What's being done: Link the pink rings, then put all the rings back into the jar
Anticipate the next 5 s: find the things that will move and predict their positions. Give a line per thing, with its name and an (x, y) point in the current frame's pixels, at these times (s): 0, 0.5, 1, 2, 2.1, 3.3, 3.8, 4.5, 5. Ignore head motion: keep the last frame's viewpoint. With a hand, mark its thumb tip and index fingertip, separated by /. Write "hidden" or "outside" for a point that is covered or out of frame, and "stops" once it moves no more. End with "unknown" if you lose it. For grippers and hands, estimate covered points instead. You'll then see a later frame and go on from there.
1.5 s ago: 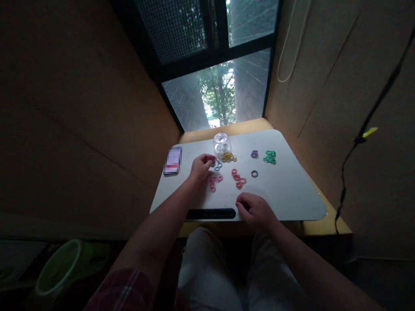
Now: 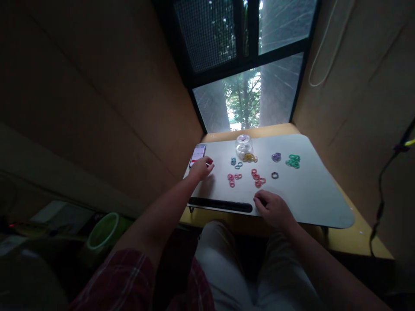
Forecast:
light blue ring: (237, 167) (237, 167) (239, 164) (228, 165) (228, 165) (228, 165) (228, 165) hidden hidden
left hand: (214, 165)/(213, 164) (225, 169)/(221, 162) (241, 168)/(241, 156) (226, 169)/(225, 165) (227, 180)/(225, 170) (239, 180)/(237, 180) (236, 177)/(234, 175) (231, 173)/(230, 171) (231, 173)/(230, 171)
right hand: (255, 199)/(256, 203) (254, 199)/(256, 203) (255, 199)/(256, 204) (255, 199)/(256, 203) (255, 199)/(256, 203) (254, 198)/(255, 202) (254, 199)/(256, 204) (239, 137)/(249, 127) (234, 142)/(243, 135)

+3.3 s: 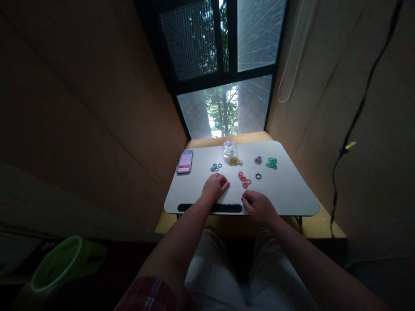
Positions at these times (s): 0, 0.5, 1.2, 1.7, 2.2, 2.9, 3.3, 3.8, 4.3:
clear plastic jar: (230, 152) (230, 152) (230, 152) (227, 153) (231, 151) (253, 250) (259, 290) outside outside
round jar lid: (229, 144) (229, 144) (229, 144) (226, 145) (231, 145) (256, 239) (262, 276) outside (276, 297)
left hand: (228, 184)/(226, 184) (226, 181)/(223, 179) (221, 177)/(219, 175) (221, 178)/(219, 176) (220, 177)/(215, 170) unknown
right hand: (244, 199)/(245, 203) (243, 200)/(245, 205) (226, 143)/(234, 134) (221, 148)/(229, 142) (227, 150)/(233, 144) (248, 244)/(256, 233) (259, 293)/(264, 272) outside outside/(279, 296)

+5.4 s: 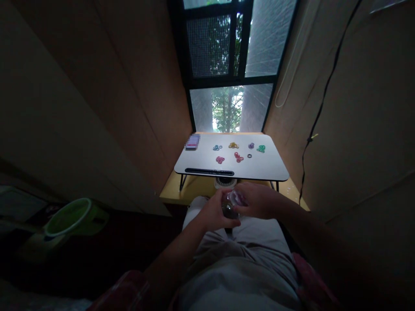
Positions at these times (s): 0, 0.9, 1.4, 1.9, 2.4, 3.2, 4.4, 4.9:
clear plastic jar: (231, 206) (233, 190) (218, 171) (205, 154) stops
round jar lid: (235, 199) (235, 173) (259, 161) (261, 159) (256, 156) (248, 150) stops
dark grey ring: (249, 155) (249, 155) (249, 155) (249, 155) (250, 156) (237, 151) (212, 157) (212, 157)
left hand: (239, 226)/(232, 191) (232, 205)/(235, 184) (223, 183)/(216, 164) (210, 163)/(200, 149) (210, 164)/(201, 150) (211, 164)/(205, 150) stops
right hand: (236, 206)/(237, 197) (246, 191)/(233, 183) (258, 174)/(262, 164) (260, 168)/(267, 161) (250, 157)/(252, 156) (237, 151)/(237, 150) (230, 139)/(229, 139) (235, 162)/(235, 153)

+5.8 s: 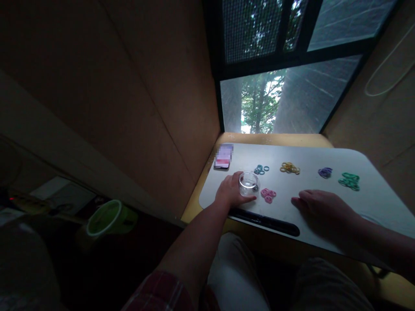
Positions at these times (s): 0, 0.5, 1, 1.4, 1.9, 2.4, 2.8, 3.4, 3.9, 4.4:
bunch of red rings: hidden hidden hidden hidden (289, 172) (249, 168) (249, 171) (255, 167) (257, 169) (254, 175)
right hand: (295, 200)/(306, 207) (296, 201)/(308, 207) (297, 200)/(308, 207) (298, 186)/(312, 195) (284, 154)/(292, 167) (245, 151)/(251, 162) (244, 154)/(251, 164) (251, 152)/(257, 163) (245, 157)/(256, 167) (241, 166)/(251, 171)

